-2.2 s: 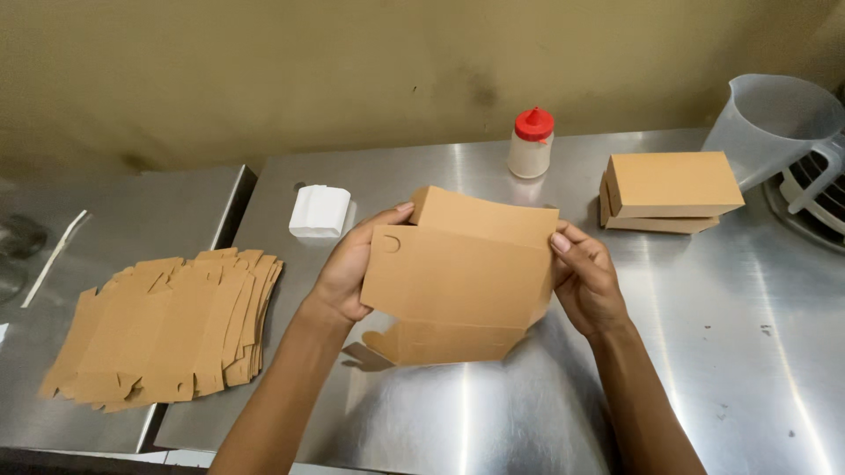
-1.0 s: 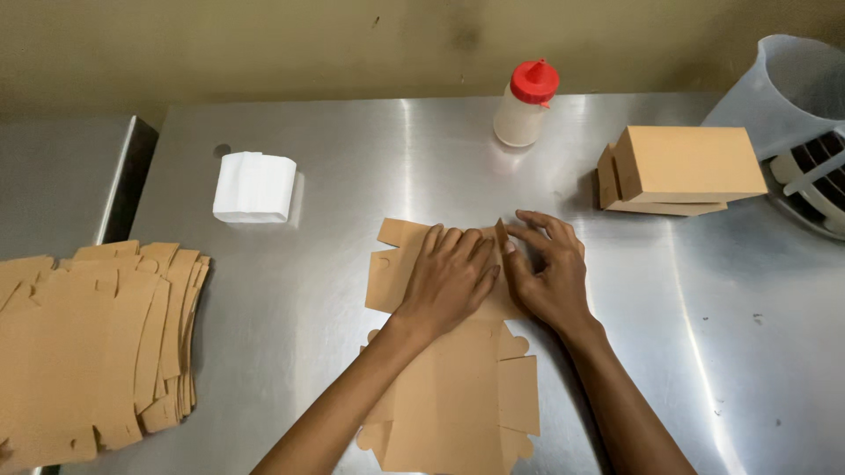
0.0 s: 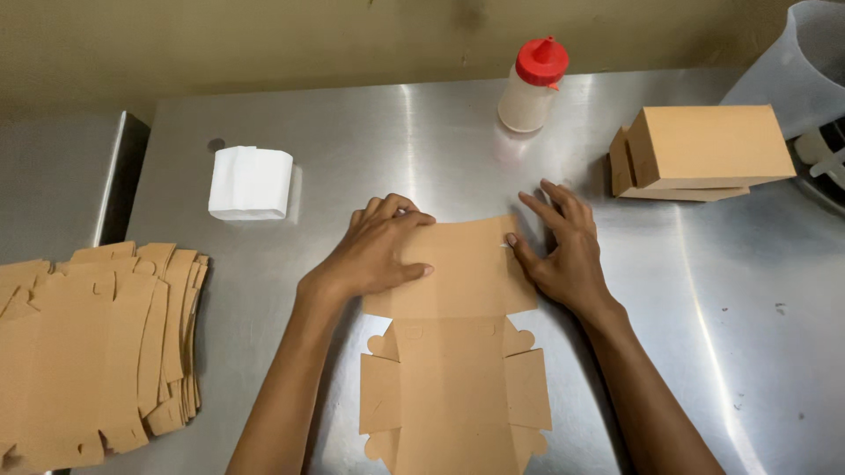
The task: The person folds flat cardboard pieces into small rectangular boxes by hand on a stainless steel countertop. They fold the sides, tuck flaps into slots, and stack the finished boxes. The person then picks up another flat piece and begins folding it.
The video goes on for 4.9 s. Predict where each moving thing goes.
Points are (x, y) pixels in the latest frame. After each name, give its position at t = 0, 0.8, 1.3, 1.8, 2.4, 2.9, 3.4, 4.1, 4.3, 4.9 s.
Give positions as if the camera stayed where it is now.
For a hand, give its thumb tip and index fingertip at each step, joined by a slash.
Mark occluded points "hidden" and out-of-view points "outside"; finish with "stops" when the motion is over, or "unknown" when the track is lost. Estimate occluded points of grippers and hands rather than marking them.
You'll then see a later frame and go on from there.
flat brown cardboard box blank: (452, 338) (449, 337) (452, 343) (458, 352) (456, 350) (455, 350) (457, 356) (458, 343) stops
left hand: (423, 274)/(430, 225) (397, 260)/(404, 225) (400, 252)/(411, 241) (454, 304)/(430, 268) (450, 302)/(446, 256) (449, 306)/(447, 255) (466, 301)/(448, 254) (478, 302)/(468, 266) (494, 307)/(489, 267) (510, 283)/(502, 229)
right hand: (512, 237)/(518, 198) (489, 245)/(485, 219) (487, 250)/(493, 241) (484, 284)/(472, 269) (470, 297)/(453, 258) (468, 304)/(454, 263) (472, 298)/(467, 262) (513, 247)/(520, 231) (513, 242)/(525, 235) (516, 256)/(500, 237)

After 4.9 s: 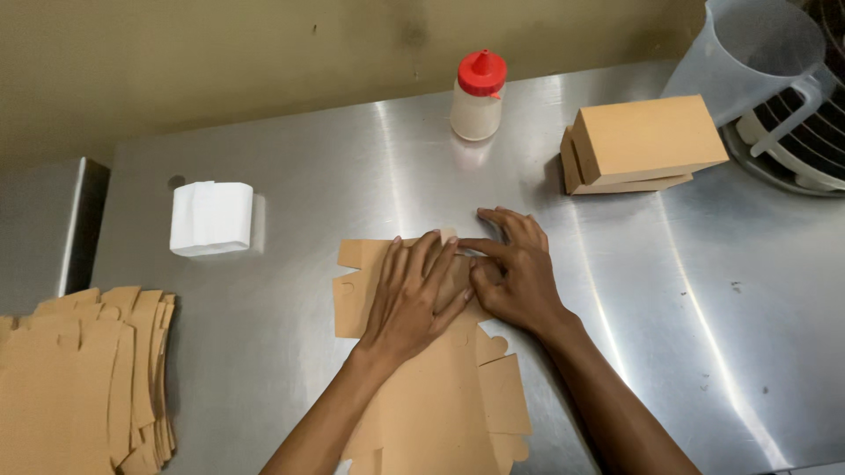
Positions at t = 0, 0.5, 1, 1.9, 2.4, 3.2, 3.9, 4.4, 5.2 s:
left hand: (470, 292)/(458, 239) (467, 286)/(447, 247) (457, 281)/(440, 244) (450, 279)/(430, 247) (425, 275)/(420, 241) (378, 277)/(354, 242) (405, 288)/(379, 258) (410, 297)/(355, 238) (383, 282)/(352, 251)
right hand: (476, 264)/(459, 247) (454, 238)/(473, 192) (451, 249)/(469, 194) (448, 260)/(448, 234) (464, 249)/(460, 207) (451, 271)/(424, 264) stops

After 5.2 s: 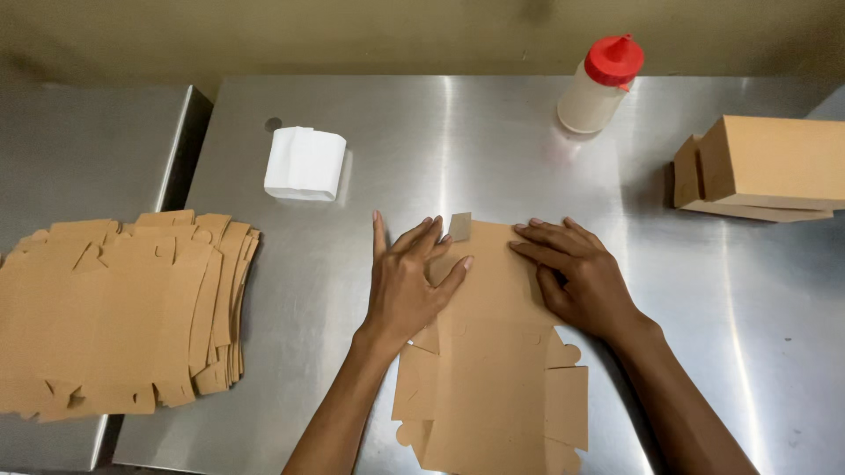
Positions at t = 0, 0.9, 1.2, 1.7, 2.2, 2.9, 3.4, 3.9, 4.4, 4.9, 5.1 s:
flat brown cardboard box blank: (492, 340) (495, 340) (496, 347) (493, 358) (489, 365) (474, 281) (538, 224) (521, 323) (468, 297) (483, 315) (482, 314)
left hand: (472, 260)/(442, 222) (454, 239)/(452, 221) (447, 248)/(447, 210) (454, 277)/(480, 262) (493, 313)/(495, 273) (372, 222)/(378, 217) (576, 321)/(584, 302) (643, 387)/(650, 368) (582, 319)/(564, 299) (537, 223)/(521, 201) (518, 210)/(509, 210)
right hand: (542, 261)/(515, 250) (540, 258)/(542, 226) (551, 270)/(547, 229) (536, 281)/(534, 271) (506, 306)/(503, 289) (630, 229)/(622, 207) (594, 249)/(561, 259) (606, 237)/(560, 259) (546, 258)/(531, 251) (547, 270)/(534, 262) (549, 268)/(533, 268)

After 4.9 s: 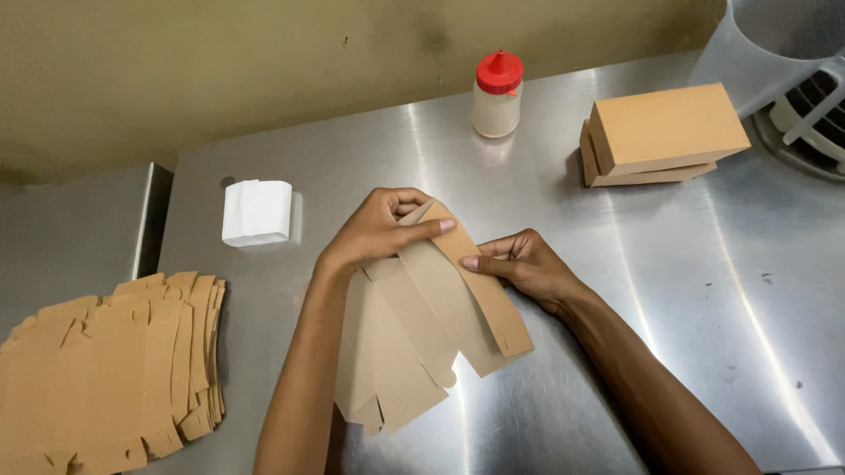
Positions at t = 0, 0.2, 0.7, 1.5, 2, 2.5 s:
flat brown cardboard box blank: (416, 317) (418, 315) (409, 314) (417, 341) (425, 333) (423, 329)
left hand: (443, 226)/(433, 209) (433, 218)/(428, 220) (401, 213)/(395, 216) (470, 288)/(475, 262) (465, 237)/(463, 229) (469, 244)/(465, 238)
right hand: (463, 265)/(457, 261) (465, 263)/(457, 266) (476, 254)/(469, 263) (497, 237)/(485, 234) (513, 232)/(500, 224) (486, 241)/(484, 236)

